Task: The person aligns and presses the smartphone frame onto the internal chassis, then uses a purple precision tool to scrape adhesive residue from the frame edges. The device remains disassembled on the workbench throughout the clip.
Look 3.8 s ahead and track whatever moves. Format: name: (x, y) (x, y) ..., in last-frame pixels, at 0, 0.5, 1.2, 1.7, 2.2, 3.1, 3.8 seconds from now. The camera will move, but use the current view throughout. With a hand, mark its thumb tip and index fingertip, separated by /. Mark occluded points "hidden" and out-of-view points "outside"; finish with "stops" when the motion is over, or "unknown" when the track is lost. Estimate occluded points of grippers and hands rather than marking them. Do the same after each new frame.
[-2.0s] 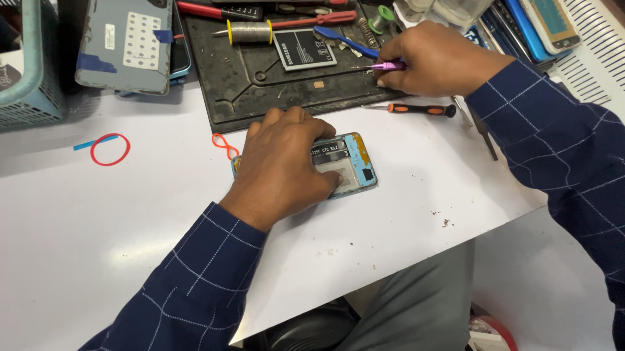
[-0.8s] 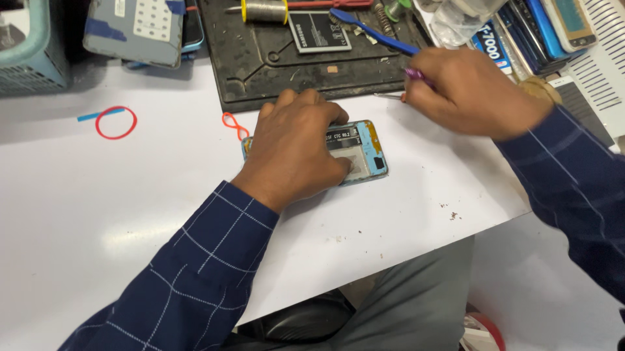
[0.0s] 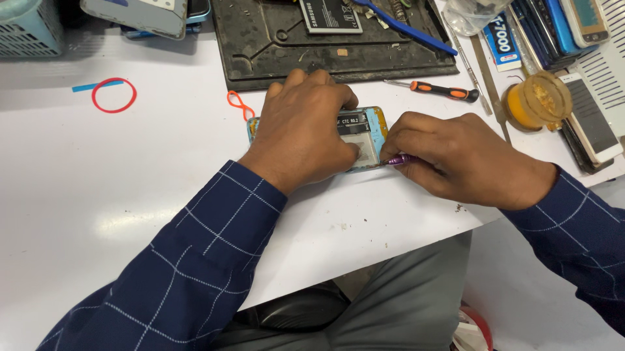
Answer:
purple precision screwdriver: (402, 159) (403, 159) (402, 192) (430, 149) (413, 155) hidden hidden
right hand: (404, 168)/(391, 155) (402, 166)/(390, 155) (408, 184)/(386, 164) (444, 161)/(429, 140) (435, 164)/(419, 145) (439, 147)/(446, 133) (420, 141)/(419, 125)

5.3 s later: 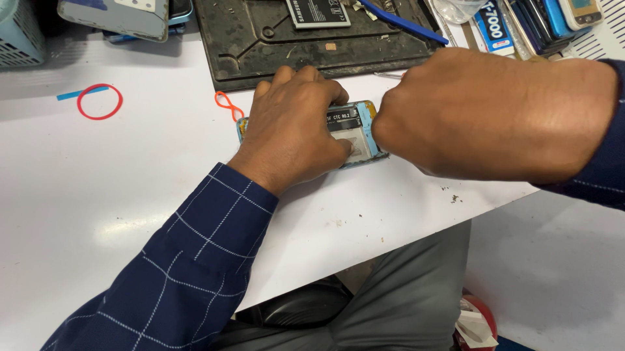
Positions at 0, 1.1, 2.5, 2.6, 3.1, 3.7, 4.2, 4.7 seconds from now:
purple precision screwdriver: hidden hidden hidden hidden hidden (446, 3) (407, 26) (394, 29)
right hand: (426, 134)/(436, 127) (421, 150)/(422, 138) (422, 151)/(424, 147) (422, 147)/(422, 142) (401, 156)/(407, 149) (428, 27)/(431, 11) (396, 41)/(405, 32) (395, 36)/(402, 29)

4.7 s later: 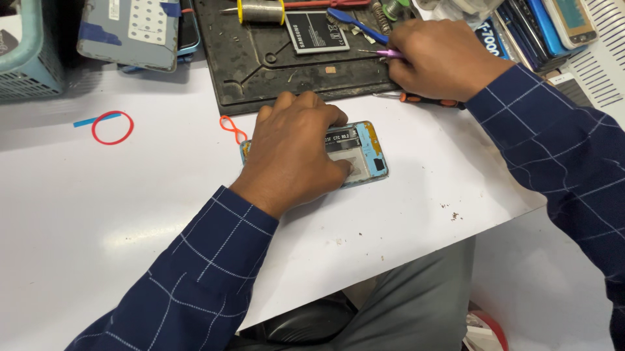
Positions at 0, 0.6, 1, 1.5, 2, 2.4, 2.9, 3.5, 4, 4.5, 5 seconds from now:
purple precision screwdriver: (392, 54) (412, 74) (418, 89) (395, 139) (388, 147) (395, 155) (417, 119) (418, 130) (417, 131) (402, 133) (388, 139)
right hand: (392, 60)/(399, 53) (405, 89)/(411, 70) (412, 105)/(419, 107) (393, 144)/(385, 136) (393, 148)/(382, 143) (402, 154)/(385, 145) (425, 133)/(422, 110) (437, 135)/(426, 126) (435, 135)/(421, 125) (427, 131)/(435, 125) (418, 120)/(425, 116)

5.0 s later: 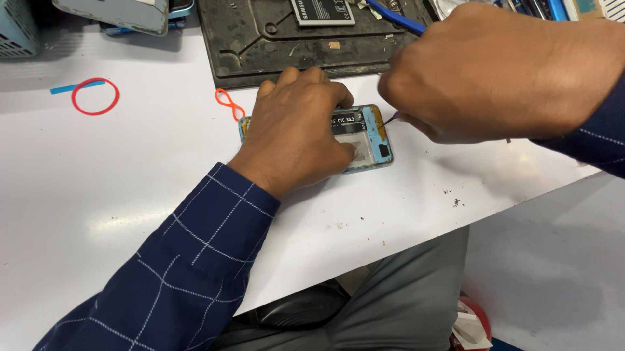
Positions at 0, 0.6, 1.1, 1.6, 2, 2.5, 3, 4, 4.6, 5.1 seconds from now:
purple precision screwdriver: (394, 118) (395, 117) (393, 119) (393, 118) (391, 120) (388, 121) (391, 119) (389, 121) (414, 20) (403, 21)
right hand: (427, 99)/(434, 95) (431, 102)/(450, 98) (432, 101)/(454, 101) (430, 100)/(450, 98) (431, 102)/(443, 100) (431, 102)/(443, 104) (432, 102)/(447, 101) (429, 109)/(428, 110) (408, 35)/(408, 18) (393, 39)/(402, 29)

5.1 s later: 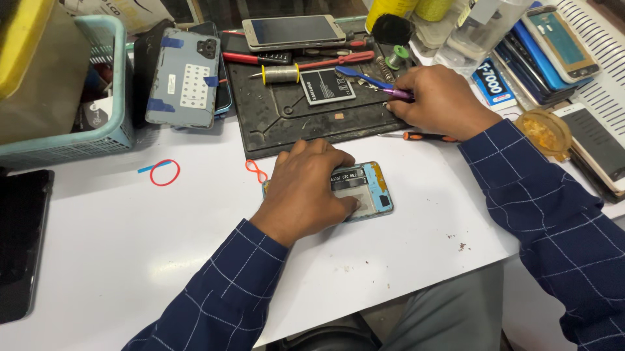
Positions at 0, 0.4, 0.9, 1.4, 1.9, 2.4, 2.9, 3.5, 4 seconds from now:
purple precision screwdriver: (398, 94) (387, 87) (398, 117) (388, 180) (388, 173) (395, 171) (393, 191) (391, 192) (411, 180)
right hand: (391, 108)/(400, 98) (389, 94)/(398, 92) (390, 126)/(396, 121) (387, 194)/(383, 182) (384, 186)/(382, 174) (393, 182)/(383, 172) (396, 197)/(382, 184) (398, 196)/(379, 180) (404, 187)/(400, 164)

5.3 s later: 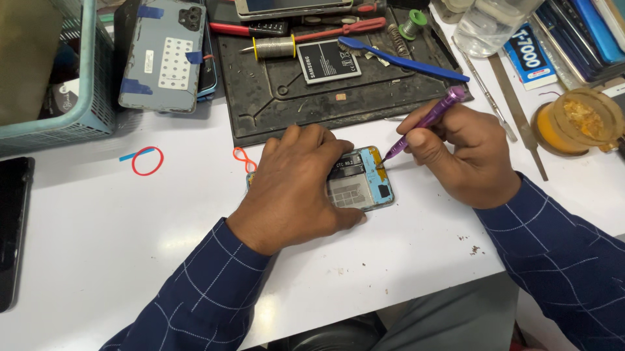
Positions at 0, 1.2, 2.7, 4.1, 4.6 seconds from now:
purple precision screwdriver: (420, 127) (403, 131) (381, 163) hidden (429, 58)
left hand: (357, 223)/(347, 154) (378, 174)/(376, 156) (354, 196)/(350, 157) stops
right hand: (414, 135)/(406, 131) (367, 159)/(393, 149) (398, 156)/(408, 147) (406, 162)/(409, 154) (440, 71)/(437, 53)

